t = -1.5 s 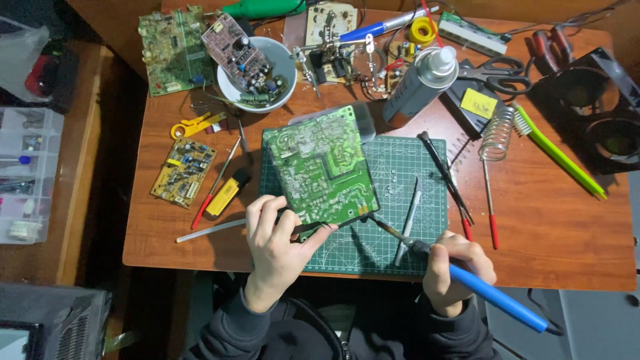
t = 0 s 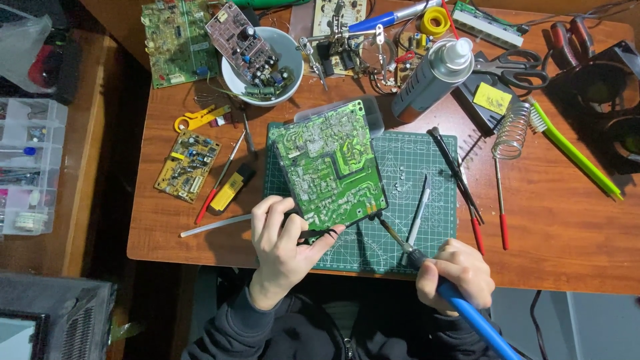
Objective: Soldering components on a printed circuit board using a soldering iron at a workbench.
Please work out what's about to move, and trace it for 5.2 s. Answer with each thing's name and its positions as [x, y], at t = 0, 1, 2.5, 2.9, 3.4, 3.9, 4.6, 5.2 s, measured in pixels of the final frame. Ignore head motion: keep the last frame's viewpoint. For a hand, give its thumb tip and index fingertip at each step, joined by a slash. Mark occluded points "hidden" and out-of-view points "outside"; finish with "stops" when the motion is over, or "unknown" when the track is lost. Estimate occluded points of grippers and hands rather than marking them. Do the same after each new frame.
blue soldering iron: [448, 290] [449, 290] [454, 283] [458, 283] [459, 279] [462, 275] stops
black curved tweezers: [311, 234] [309, 223] [307, 213] stops
left hand: [338, 229]/[301, 234] [337, 219]/[299, 226] [332, 215]/[300, 218] stops
right hand: [428, 259]/[429, 269] [429, 260]/[431, 272] [427, 249]/[431, 262] [431, 246]/[436, 262] [428, 245]/[434, 256] stops

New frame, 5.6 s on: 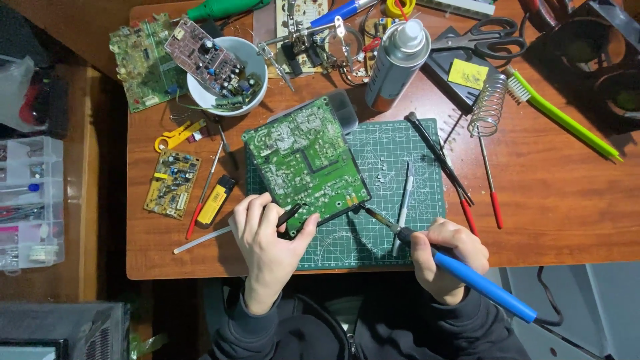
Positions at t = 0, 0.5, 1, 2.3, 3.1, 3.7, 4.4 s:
black curved tweezers: [286, 215] [285, 214] [283, 214] [283, 212] [285, 215] [284, 215] [292, 227]

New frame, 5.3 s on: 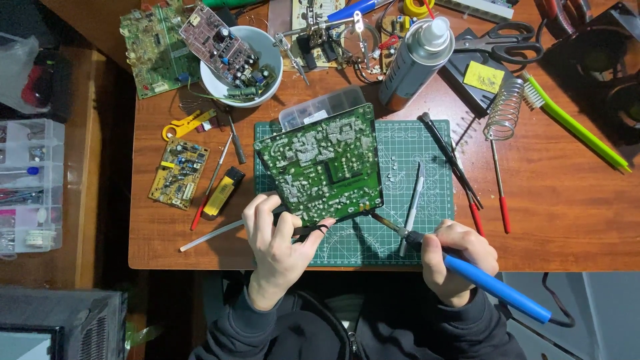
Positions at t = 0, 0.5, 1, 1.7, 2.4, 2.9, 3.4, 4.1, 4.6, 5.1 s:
black curved tweezers: [305, 230] [306, 233] [306, 232] [307, 235] [306, 240] [307, 243] [308, 244] [309, 242] [303, 231] [298, 215]
left hand: [328, 220]/[293, 229] [329, 220]/[293, 232] [330, 222]/[294, 231] [332, 226]/[294, 233] [332, 229]/[295, 236] [333, 233]/[295, 238] [332, 231]/[296, 239] [331, 232]/[298, 235] [328, 226]/[292, 232] [329, 219]/[289, 225]
right hand: [428, 235]/[432, 245] [438, 236]/[444, 249] [433, 236]/[438, 247] [440, 237]/[446, 252] [434, 236]/[440, 247] [431, 235]/[438, 249] [434, 233]/[442, 251] [442, 232]/[446, 245] [444, 232]/[442, 245] [433, 231]/[436, 239]

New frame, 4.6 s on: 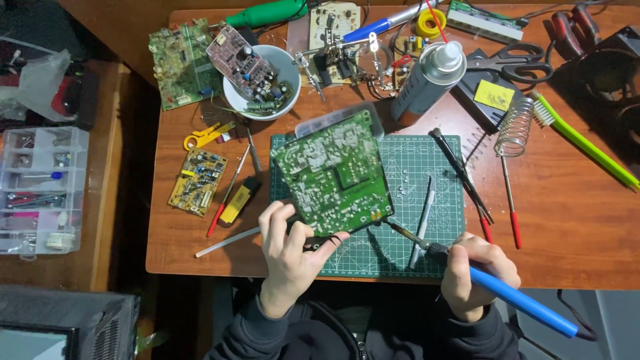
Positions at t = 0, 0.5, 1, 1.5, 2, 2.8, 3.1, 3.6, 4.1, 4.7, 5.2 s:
blue soldering iron: [480, 278] [475, 273] [469, 272] [470, 273] [470, 274] [471, 274] [471, 273] [469, 272] [471, 274] [466, 278] [468, 281]
black curved tweezers: [317, 240] [312, 224] [308, 221] [308, 221] [309, 221] [309, 220] [309, 221] [309, 222] [307, 220] stops
left hand: [342, 236]/[307, 241] [342, 229]/[304, 234] stops
right hand: [456, 245]/[455, 258] [446, 244]/[448, 252] [440, 244]/[445, 253] [439, 244]/[445, 253] [440, 245]/[444, 254] [441, 243]/[446, 252] [440, 244]/[445, 253] [438, 244]/[444, 252] [442, 244]/[447, 256] [432, 246]/[440, 258] [438, 250]/[442, 260]

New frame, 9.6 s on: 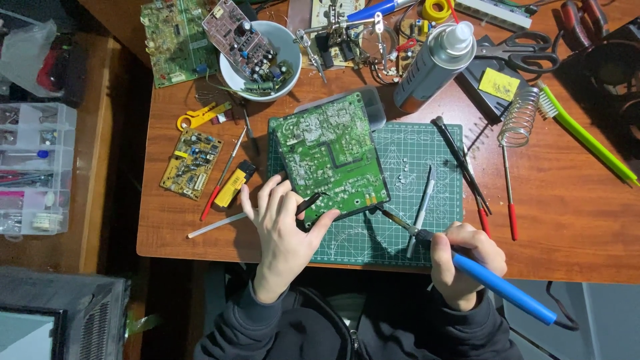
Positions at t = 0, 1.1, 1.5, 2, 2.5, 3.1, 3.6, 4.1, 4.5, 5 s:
large green circuit board: [330, 160] [331, 162] [331, 162] [331, 163] [338, 167] stops
blue soldering iron: [466, 264] [472, 277] [457, 285] [450, 284] [453, 287] [450, 286] [453, 285] [452, 285] [455, 289] [471, 284]
black curved tweezers: [305, 204] [310, 215] [312, 223] [313, 224] [320, 237] [324, 245] [323, 244] [321, 242] [319, 236] [321, 242]
left hand: [336, 211]/[301, 216] [342, 217]/[301, 226] [345, 222]/[304, 226] [344, 223]/[305, 226] [345, 228]/[307, 235] [347, 233]/[307, 243] [348, 232]/[307, 241] [346, 230]/[306, 238] [342, 228]/[308, 232] [345, 230]/[307, 238]
right hand: [438, 232]/[443, 246] [450, 245]/[454, 253] [438, 255]/[437, 268] [427, 252]/[428, 262] [433, 256]/[433, 264] [435, 254]/[434, 267] [435, 253]/[434, 268] [434, 254]/[434, 268] [441, 261]/[438, 267] [453, 251]/[447, 256]

